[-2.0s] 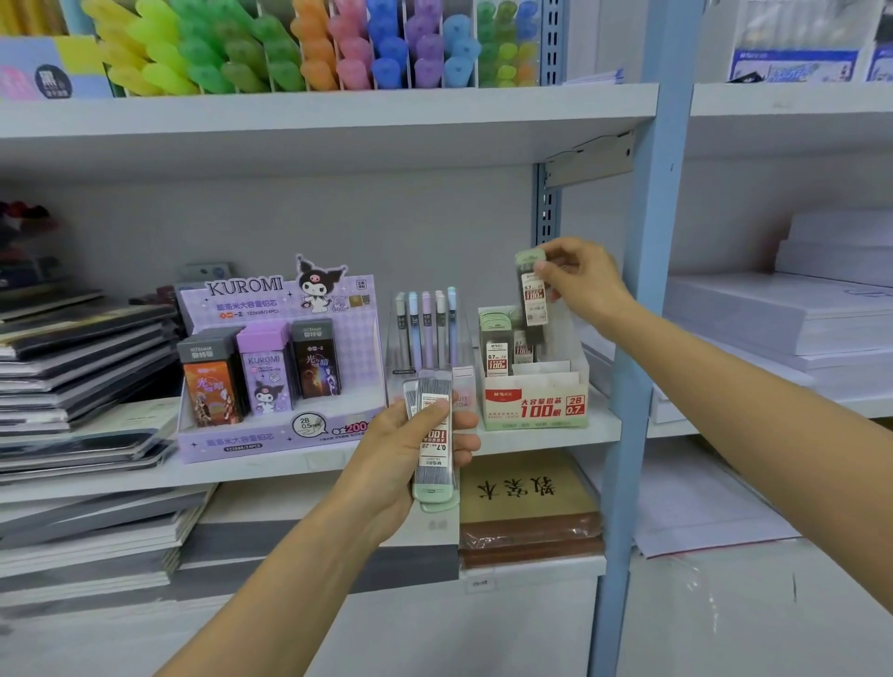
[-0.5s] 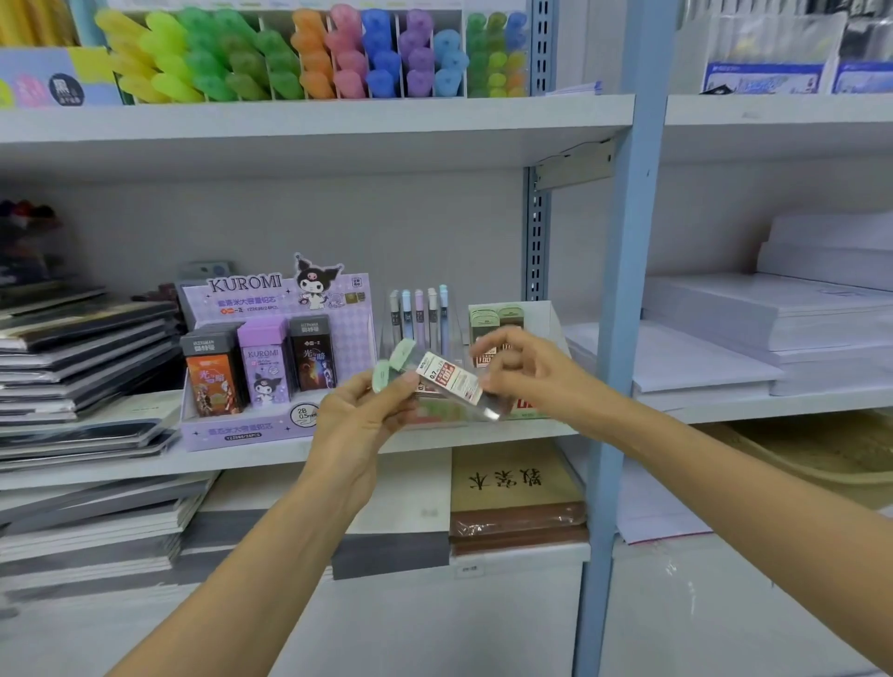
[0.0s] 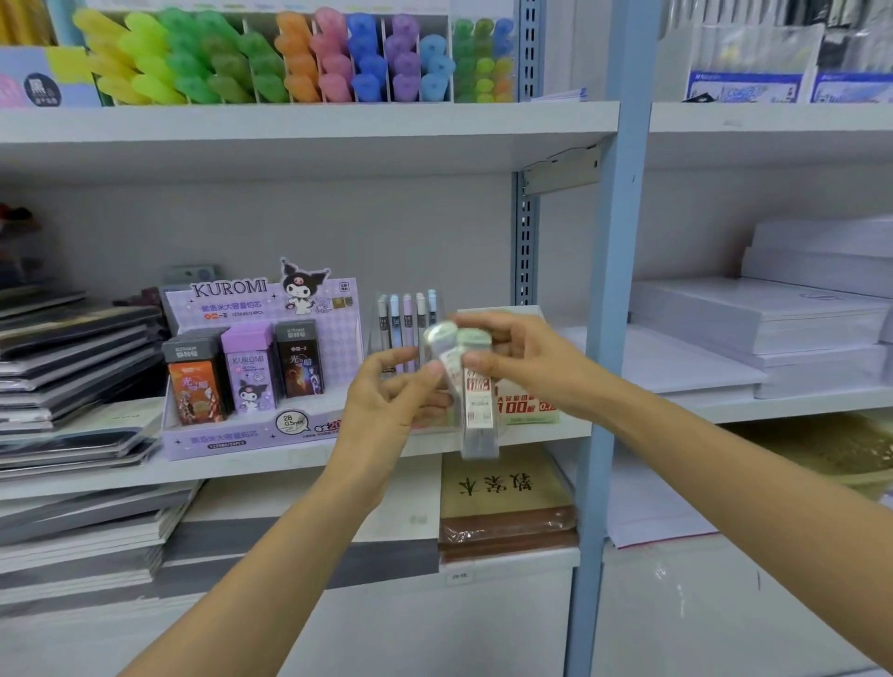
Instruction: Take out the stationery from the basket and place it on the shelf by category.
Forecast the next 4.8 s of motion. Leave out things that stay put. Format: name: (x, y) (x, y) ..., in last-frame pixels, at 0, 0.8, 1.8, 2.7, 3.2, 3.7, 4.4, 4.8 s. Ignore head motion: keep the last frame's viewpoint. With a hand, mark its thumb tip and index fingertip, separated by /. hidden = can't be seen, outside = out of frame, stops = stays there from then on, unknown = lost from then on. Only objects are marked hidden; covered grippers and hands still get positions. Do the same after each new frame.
green-capped pencil lead case: (477, 395) (500, 359) (506, 327) (503, 347) (503, 347) hidden hidden hidden
green-capped pencil lead case: (449, 370) (465, 338) (443, 347) (513, 306) (522, 307) (505, 340) (497, 345) (497, 345)
left hand: (438, 364)/(419, 347) (482, 344)/(470, 341) (432, 328)/(444, 325) (463, 355)/(465, 340) (486, 401)/(482, 353) (476, 420)/(482, 361) (345, 659)/(361, 630) outside
right hand: (465, 356)/(447, 317) (491, 320)/(476, 313) (498, 308)/(490, 296) (524, 271)/(515, 248) (541, 277)/(531, 259) (504, 318)/(499, 304) (366, 599)/(355, 603) outside

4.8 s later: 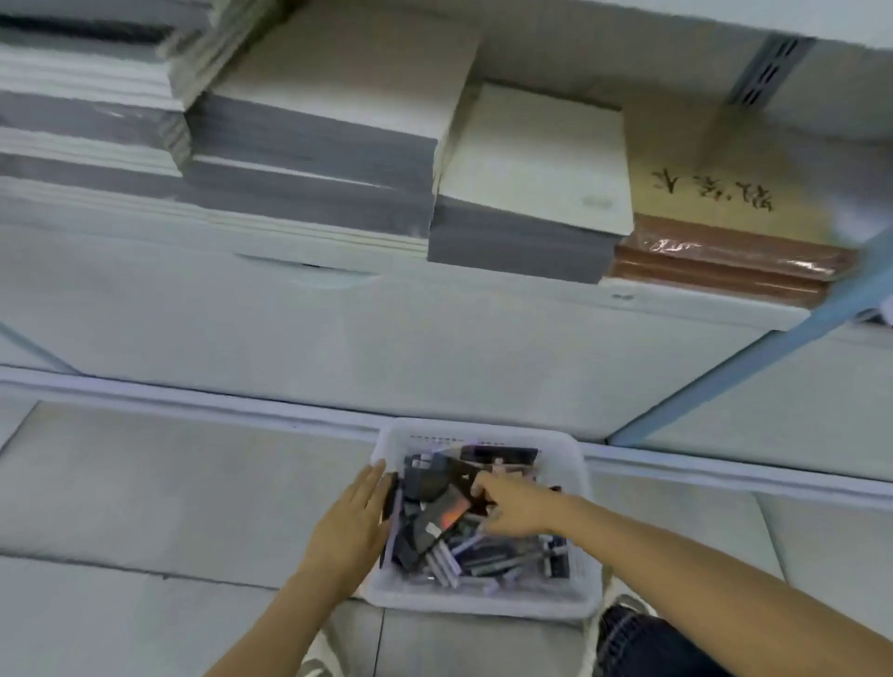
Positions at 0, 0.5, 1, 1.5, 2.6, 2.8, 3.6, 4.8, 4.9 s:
green-capped pencil lead case: hidden hidden hidden hidden (480, 520) (481, 474) outside hidden hidden
light blue mechanical pencil: hidden (483, 539) (478, 444) (432, 473) (413, 507) (427, 476) (601, 77) outside outside
pale pink mechanical pencil: hidden hidden hidden (436, 509) (405, 509) (420, 480) (618, 99) outside outside
grey mechanical pencil: hidden hidden hidden hidden (400, 559) (416, 529) (619, 142) outside outside
left hand: (388, 536)/(387, 481) (393, 516)/(389, 491) (458, 483)/(470, 497) (413, 473)/(438, 470) (434, 492)/(433, 501) (458, 479)/(449, 469) outside outside outside
right hand: (478, 526)/(474, 493) (486, 539)/(500, 546) (485, 452)/(486, 476) (439, 481)/(440, 497) (497, 529)/(482, 513) (493, 491)/(486, 481) outside unknown

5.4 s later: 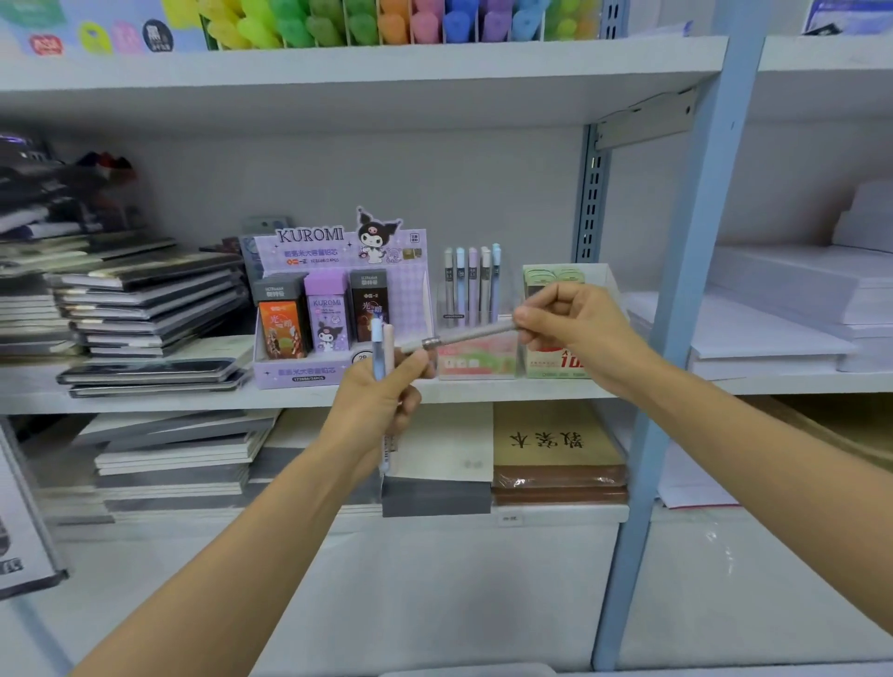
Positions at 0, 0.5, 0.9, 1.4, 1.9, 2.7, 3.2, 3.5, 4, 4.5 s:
light blue mechanical pencil: (381, 384) (393, 363) (402, 371) (401, 343) (408, 354) (427, 321) (504, 266) (467, 283) (458, 284) (451, 290)
pale pink mechanical pencil: (389, 384) (406, 363) (413, 371) (414, 342) (421, 345) (425, 359) (398, 333) (397, 321) (388, 324) (389, 323)
grey mechanical pencil: (463, 335) (467, 387) (479, 310) (501, 275) (495, 282) (497, 287) stops
left hand: (425, 348)/(437, 364) (441, 346)/(449, 350) (418, 338)/(436, 343) (421, 306)/(444, 305) (425, 322)/(448, 309) (442, 328)/(462, 335) (403, 321)/(423, 327) (400, 315)/(422, 315) (389, 333)/(398, 334) (388, 336)/(396, 333)
right hand: (516, 319)/(518, 314) (460, 327)/(448, 318) (500, 247)/(489, 247) (516, 227)/(508, 227) (495, 241)/(493, 235) (434, 269)/(430, 279) (514, 222)/(515, 226) (472, 247)/(474, 251) (451, 253)/(461, 245) (423, 237)/(420, 235)

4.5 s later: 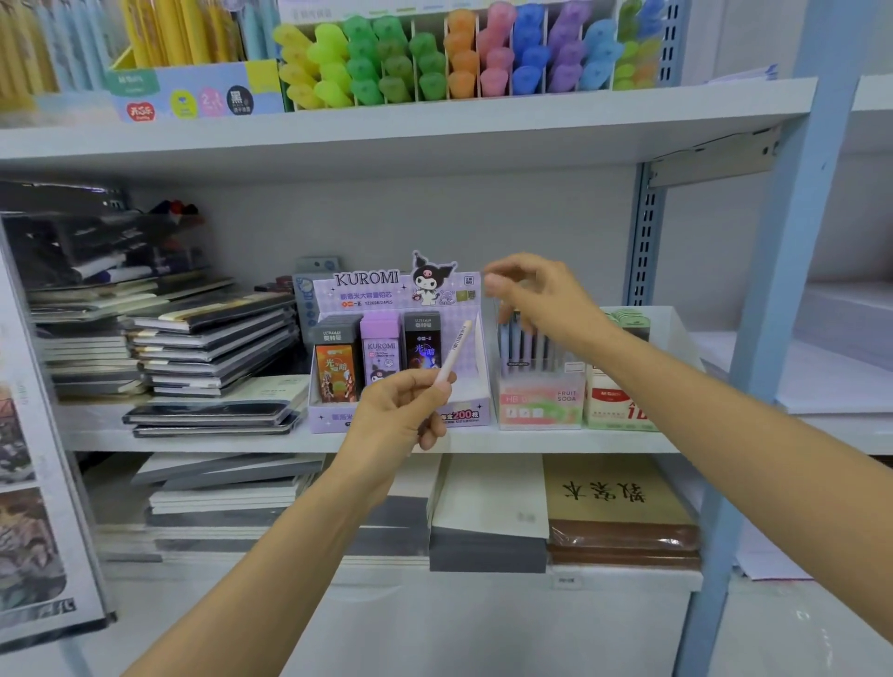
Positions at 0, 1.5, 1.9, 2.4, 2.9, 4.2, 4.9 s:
pale pink mechanical pencil: (446, 370) (538, 316) (528, 324) (517, 334) stops
left hand: (447, 386)/(455, 381) (504, 416)/(501, 344) (503, 416)/(501, 345) (496, 428)/(498, 347) (449, 614)/(468, 592) outside outside
right hand: (483, 284)/(478, 281) (558, 275)/(554, 271) (533, 291)/(533, 286) (518, 310)/(518, 300) (468, 539)/(467, 548) outside outside

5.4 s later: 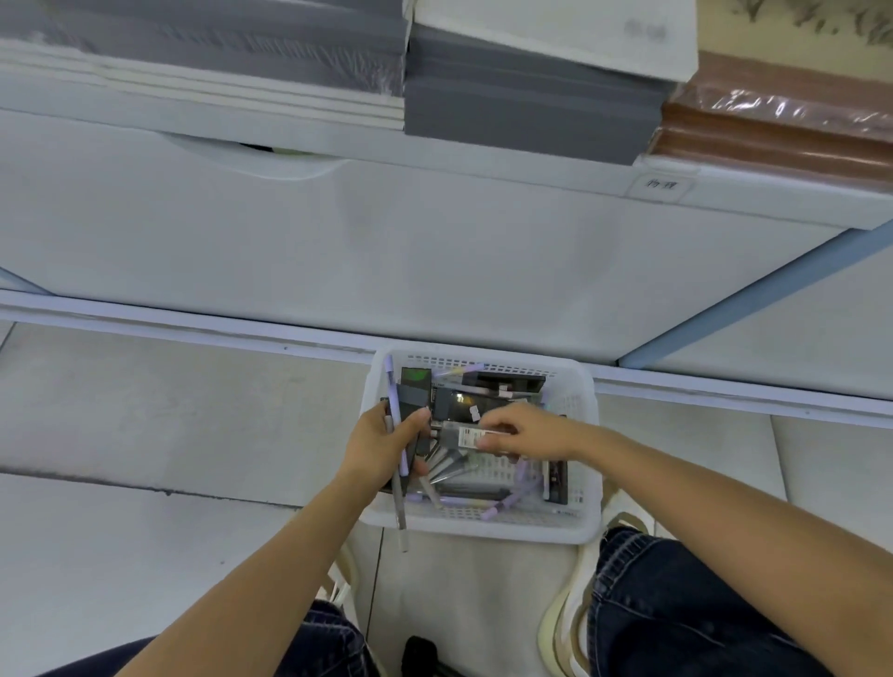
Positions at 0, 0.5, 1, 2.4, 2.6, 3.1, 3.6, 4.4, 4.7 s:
green-capped pencil lead case: (472, 438) (584, 183) hidden hidden hidden hidden hidden hidden hidden
purple mechanical pencil: (396, 415) (430, 222) hidden hidden hidden hidden hidden hidden hidden
grey mechanical pencil: (398, 491) (451, 382) hidden hidden hidden hidden hidden hidden hidden
black holographic lead case: (406, 433) (457, 269) hidden hidden hidden hidden hidden hidden hidden
left hand: (427, 408)/(419, 423) (506, 211)/(494, 235) unknown
right hand: (471, 442)/(485, 449) (596, 159)/(597, 133) unknown

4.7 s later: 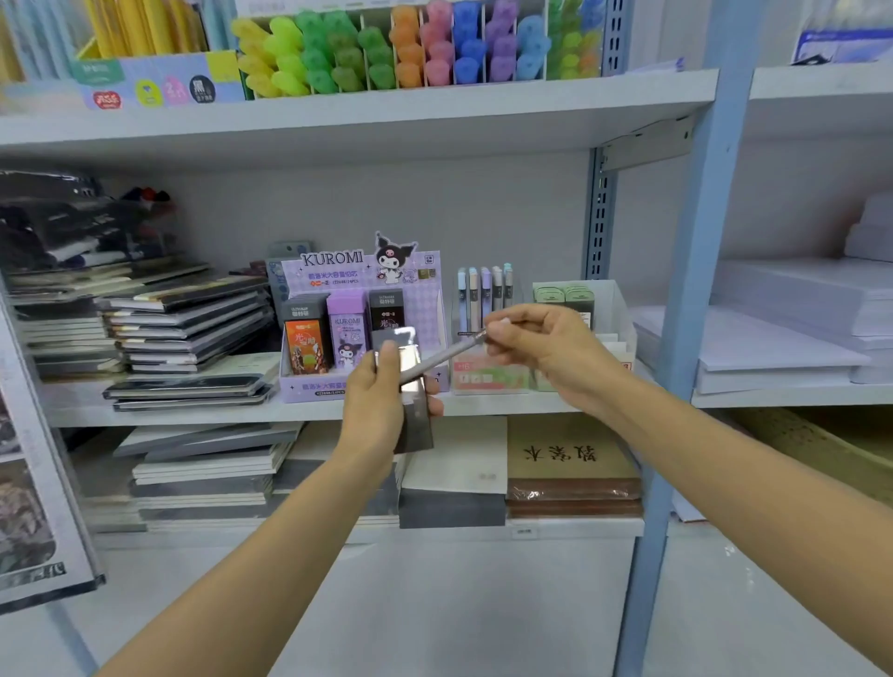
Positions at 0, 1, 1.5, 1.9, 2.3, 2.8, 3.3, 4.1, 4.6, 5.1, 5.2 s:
grey mechanical pencil: (444, 356) (510, 297) (496, 306) hidden hidden hidden hidden (491, 299) hidden hidden hidden
black holographic lead case: (405, 388) (420, 380) (428, 381) (425, 384) (406, 357) (398, 358) (402, 309) (393, 327) (391, 325) hidden hidden
left hand: (389, 341)/(409, 361) (427, 345)/(432, 344) (435, 348)/(437, 342) (435, 352)/(438, 346) (396, 363)/(415, 371) (389, 377)/(399, 372) (360, 421)/(348, 370) (360, 416)/(349, 360) outside/(412, 676) outside outside
right hand: (494, 335)/(483, 325) (519, 263)/(509, 253) (500, 281)/(499, 268) (439, 296)/(431, 288) (420, 315)/(396, 296) (410, 311)/(406, 307) (400, 274)/(395, 266) (376, 300)/(377, 285) (406, 616)/(410, 625) outside outside

